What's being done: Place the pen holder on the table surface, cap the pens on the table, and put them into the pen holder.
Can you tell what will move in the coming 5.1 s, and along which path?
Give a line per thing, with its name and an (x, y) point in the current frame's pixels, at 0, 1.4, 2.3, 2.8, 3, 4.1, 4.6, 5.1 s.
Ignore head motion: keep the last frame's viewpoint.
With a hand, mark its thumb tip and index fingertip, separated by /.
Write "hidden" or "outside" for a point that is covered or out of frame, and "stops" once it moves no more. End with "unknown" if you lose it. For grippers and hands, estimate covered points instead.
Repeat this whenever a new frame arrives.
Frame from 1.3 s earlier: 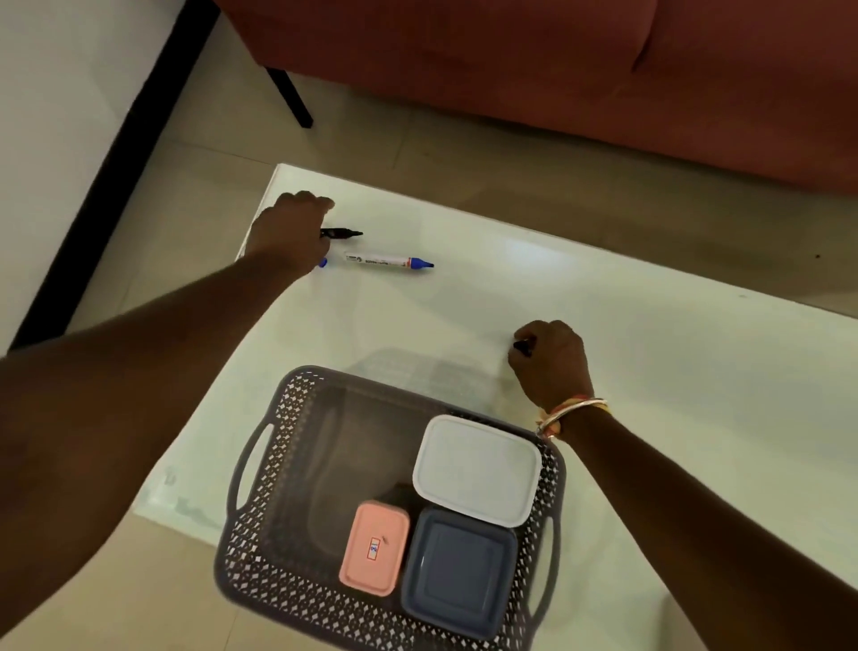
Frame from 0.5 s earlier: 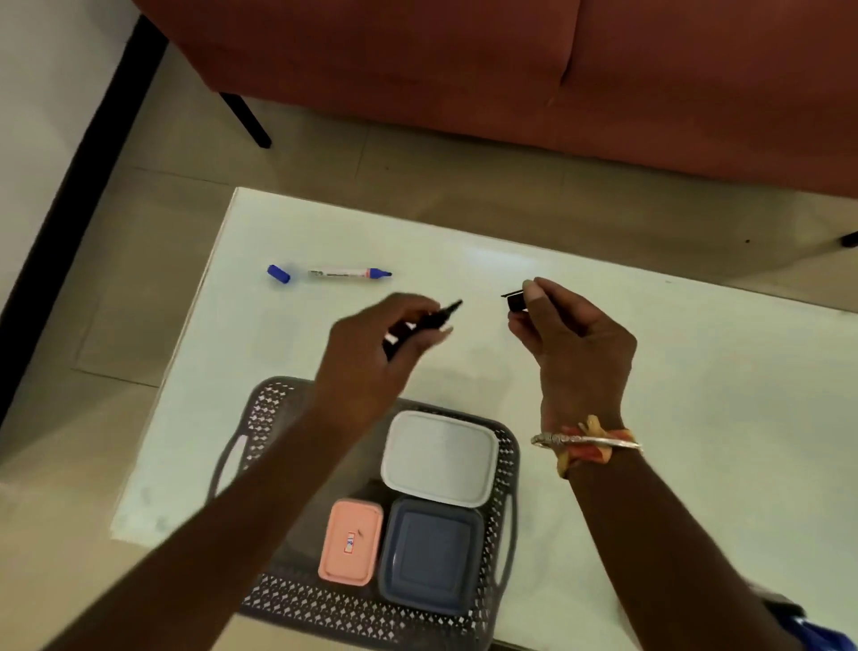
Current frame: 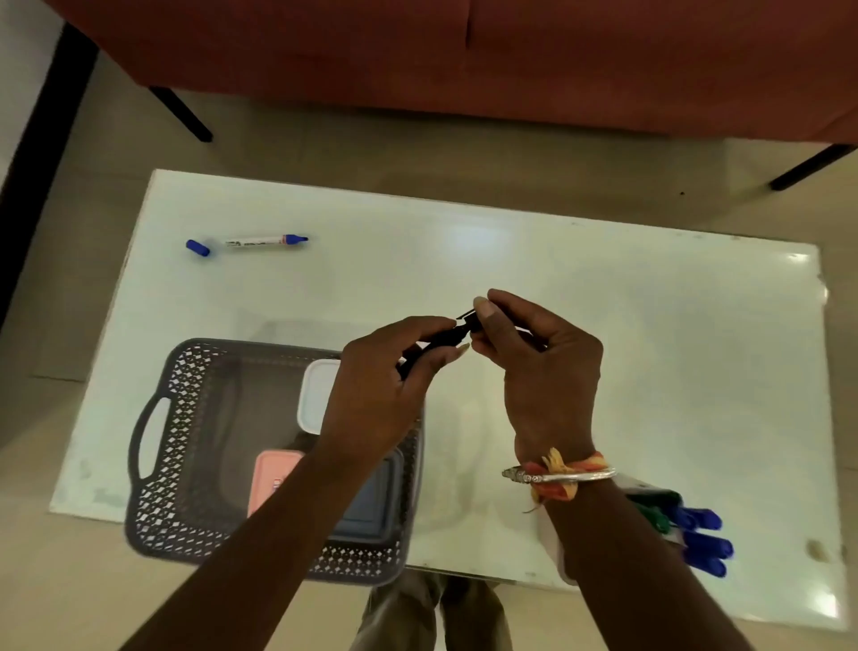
black marker: (433, 345) (674, 471) (637, 508) (621, 510) stops
black marker cap: (473, 319) (739, 471) (682, 513) hidden hidden hidden hidden hidden
white marker with blue tip: (265, 240) (265, 240) (265, 240) (265, 240) (265, 240) (273, 256) (355, 270) (493, 328)
blue marker cap: (198, 248) (198, 248) (198, 248) (198, 248) (198, 248) hidden (283, 271) (426, 310)
left hand: (453, 343)/(456, 323) (693, 457)/(671, 503) (569, 403)/(573, 398) (472, 367)/(476, 363) (415, 328)/(417, 322) (178, 260)/(193, 253) (274, 269)/(280, 267) (411, 308)/(408, 299)
right hand: (485, 308)/(490, 294) (735, 476)/(745, 446) (679, 525)/(699, 493) (656, 480)/(658, 463) (568, 341)/(563, 334) (275, 261)/(283, 258) (339, 261)/(329, 264) (472, 313)/(459, 313)

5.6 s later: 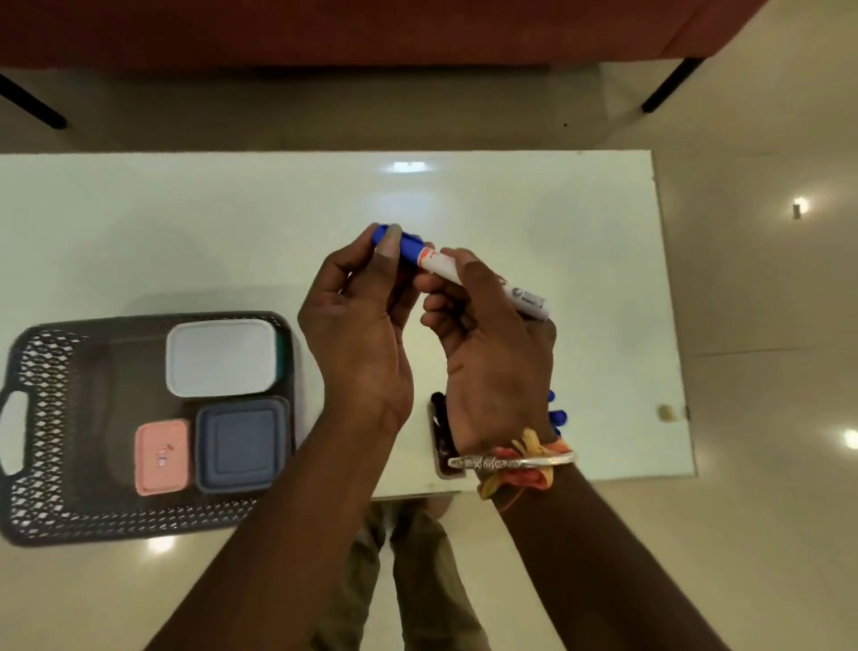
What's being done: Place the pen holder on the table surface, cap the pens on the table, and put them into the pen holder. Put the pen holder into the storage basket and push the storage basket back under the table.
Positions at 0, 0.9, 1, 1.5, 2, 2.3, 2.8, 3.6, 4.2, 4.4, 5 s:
black marker: (479, 405) (479, 405) (479, 405) (479, 405) (479, 405) (479, 404) (366, 309) outside outside stops
white marker with blue tip: (476, 278) (563, 460) (558, 459) (539, 443) (539, 443) (540, 444) (433, 370) outside (19, 392) (27, 392) (33, 389)
blue marker cap: (398, 243) (594, 475) (575, 467) (548, 446) (548, 446) (548, 447) (444, 368) outside (6, 387) (14, 388) (21, 385)
mauve pen holder: (463, 436) (463, 436) (463, 436) (463, 436) (490, 434) (486, 434) (382, 349) outside (30, 443) stops
left hand: (392, 249)/(385, 233) (432, 362)/(435, 353) (430, 366)/(433, 358) (416, 373)/(413, 365) (434, 416)/(437, 397) (434, 405)/(453, 397) (266, 315)/(319, 295) outside outside/(14, 469) outside/(15, 468) outside/(22, 465)
right hand: (457, 262)/(440, 255) (571, 458)/(589, 501) (560, 455)/(573, 492) (590, 396)/(607, 373) (619, 399)/(574, 386) (600, 407)/(523, 403) (473, 327)/(429, 317) outside/(12, 350) outside/(22, 336) outside/(36, 335) outside/(36, 343)

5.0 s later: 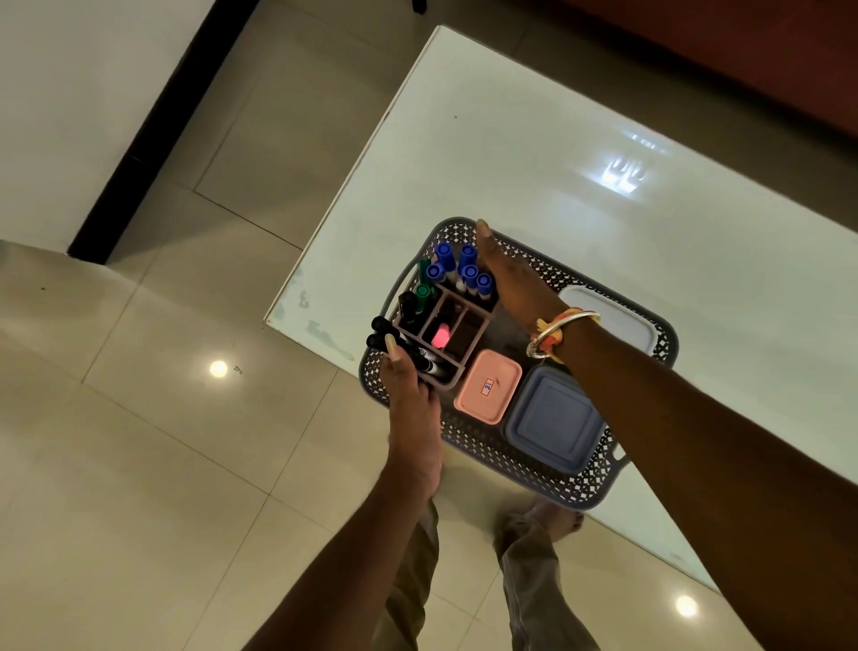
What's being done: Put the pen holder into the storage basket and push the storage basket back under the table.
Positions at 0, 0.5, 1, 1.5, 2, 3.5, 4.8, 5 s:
mauve pen holder: (444, 326) (446, 327) (446, 329) (450, 331) (450, 331) (441, 339) (272, 489) (322, 437)
gray perforated storage basket: (519, 364) (519, 364) (519, 364) (519, 364) (519, 364) (510, 368) (327, 513) (368, 456)
left hand: (407, 348)/(410, 334) (412, 347)/(416, 334) (412, 346)/(411, 332) (371, 386)/(348, 344) (553, 486)/(565, 407) (378, 288)/(433, 301) (213, 468)/(264, 454) (273, 413)/(313, 411)
right hand: (484, 224)/(466, 237) (481, 231)/(464, 242) (484, 233)/(466, 237) (578, 283)/(556, 278) (564, 455)/(618, 407) (619, 424)/(631, 415) (388, 568)/(419, 533) (424, 497)/(435, 482)

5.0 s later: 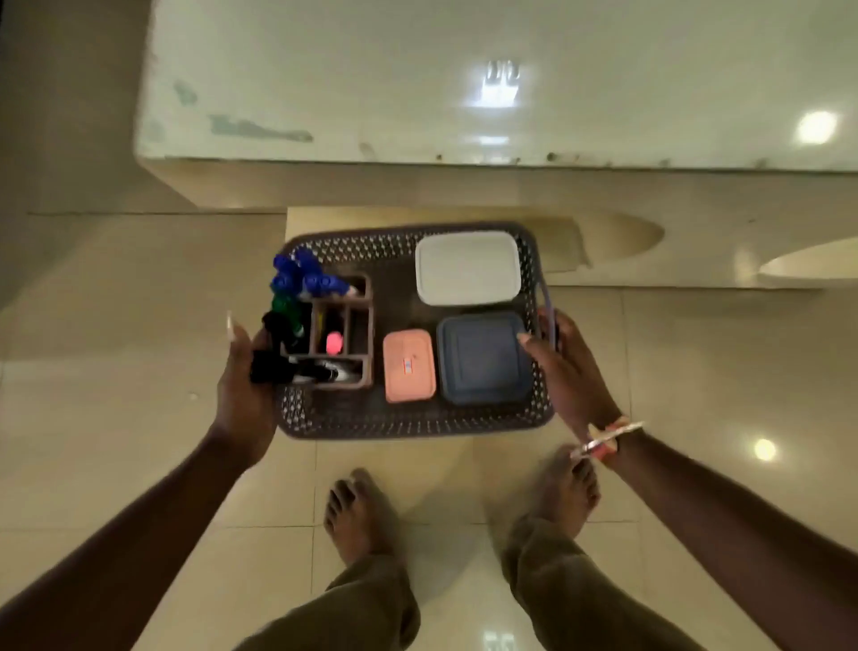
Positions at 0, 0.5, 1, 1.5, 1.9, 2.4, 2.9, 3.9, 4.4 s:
mauve pen holder: (332, 332) (380, 220) (385, 218) (389, 218) (386, 211) (388, 202) stops
gray perforated storage basket: (413, 332) (440, 222) (445, 216) (445, 218) (444, 210) (444, 203) (444, 200) stops
left hand: (237, 323)/(302, 314) (316, 188)/(368, 192) (333, 173)/(374, 177) (391, 322)/(365, 268) (390, 315)/(374, 260) (394, 305)/(377, 248) (394, 303)/(377, 245) (395, 299)/(378, 241) (398, 296)/(381, 238)
right hand: (520, 335)/(522, 312) (529, 199)/(529, 204) (520, 194)/(514, 202) (486, 314)/(489, 258) (488, 311)/(488, 252) (487, 300)/(488, 240) (486, 300)/(488, 237) stops

